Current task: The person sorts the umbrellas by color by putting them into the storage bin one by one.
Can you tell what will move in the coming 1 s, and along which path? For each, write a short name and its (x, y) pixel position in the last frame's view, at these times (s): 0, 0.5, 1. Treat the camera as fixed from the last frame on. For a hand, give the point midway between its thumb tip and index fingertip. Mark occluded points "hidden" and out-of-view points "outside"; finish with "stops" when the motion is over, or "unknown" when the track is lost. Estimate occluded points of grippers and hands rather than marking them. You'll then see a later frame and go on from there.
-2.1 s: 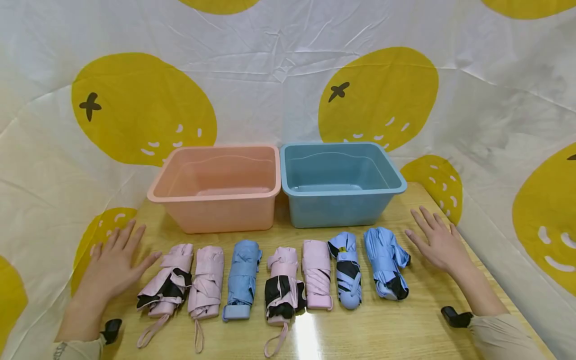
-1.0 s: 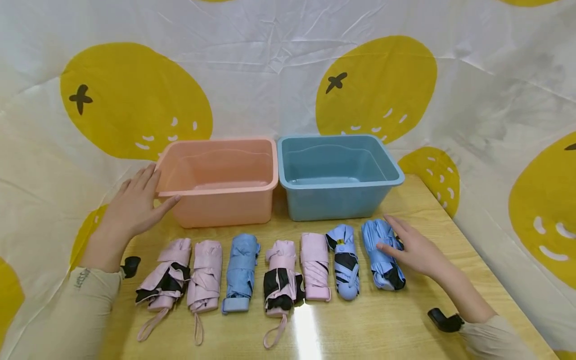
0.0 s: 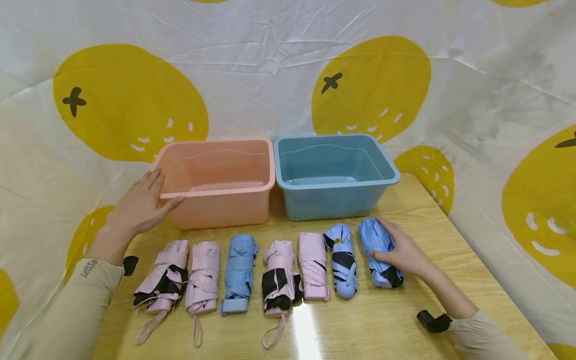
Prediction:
light blue folded umbrella: (380, 252) (387, 247) (389, 226)
right hand: (374, 236) (384, 231) (392, 210)

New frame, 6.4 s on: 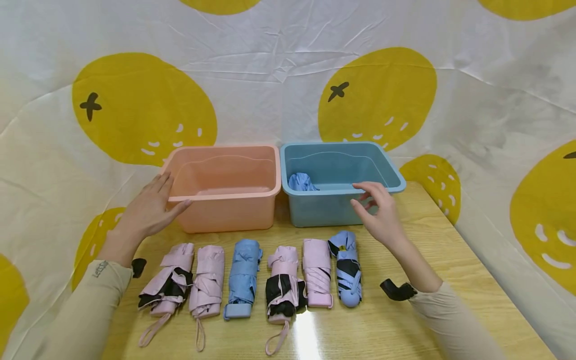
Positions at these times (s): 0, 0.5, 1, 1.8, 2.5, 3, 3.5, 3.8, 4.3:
blue and black folded umbrella: (347, 268) (347, 268) (347, 269) (348, 268) (347, 256) (346, 231) (351, 199) (353, 174) (344, 152)
right hand: (352, 195) (349, 236) (338, 249) (341, 248) (345, 239) (350, 216) (356, 183) (359, 156) (350, 133)

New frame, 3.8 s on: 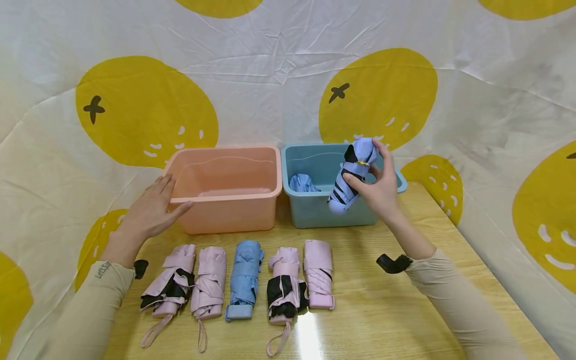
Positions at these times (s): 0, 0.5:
blue and black folded umbrella: (353, 175) (345, 153)
right hand: (359, 157) (350, 134)

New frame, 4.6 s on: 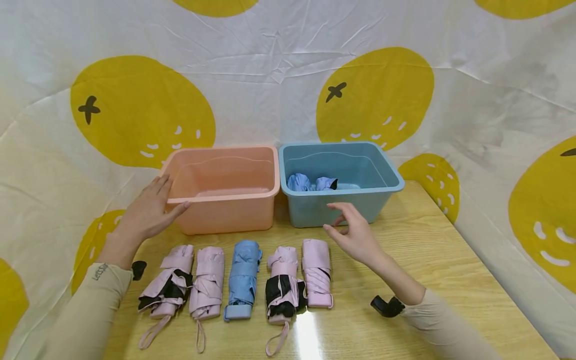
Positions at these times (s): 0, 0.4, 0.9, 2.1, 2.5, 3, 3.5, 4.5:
pink folded umbrella: (317, 272) (317, 272) (316, 272) (320, 250) (308, 214) (269, 164) (240, 166) (231, 186)
right hand: (325, 218) (313, 248) (305, 256) (318, 235) (310, 199) (271, 148) (240, 150) (227, 181)

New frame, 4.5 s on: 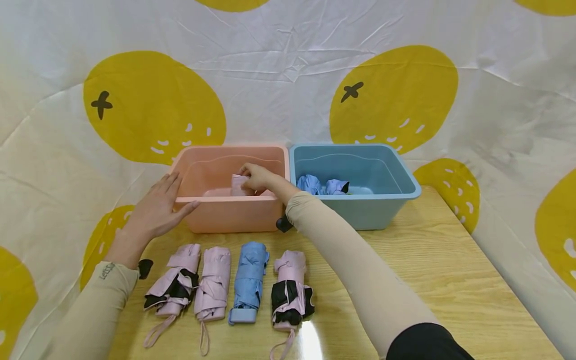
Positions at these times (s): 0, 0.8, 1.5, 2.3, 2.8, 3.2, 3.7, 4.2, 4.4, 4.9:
pink folded umbrella: (240, 187) (254, 193) stops
pink and black folded umbrella: (290, 290) (290, 290) (290, 290) (290, 290) (290, 290) (291, 290) (290, 289) (292, 286) (294, 283) (294, 265)
right hand: (237, 181) (232, 178) (233, 175) (285, 202) (294, 251) (287, 268) (284, 271) (290, 268) (291, 265) (294, 250)

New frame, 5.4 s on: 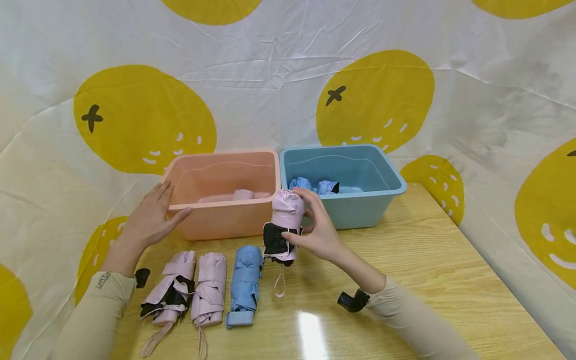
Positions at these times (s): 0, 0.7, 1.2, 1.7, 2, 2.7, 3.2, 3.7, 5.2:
pink and black folded umbrella: (284, 227) (255, 166) (235, 161) (223, 179) (216, 186) (213, 193) (211, 196) (217, 196) (217, 196)
right hand: (286, 213) (261, 153) (238, 147) (223, 166) (215, 176) (212, 187) (210, 191) (208, 182) (245, 252)

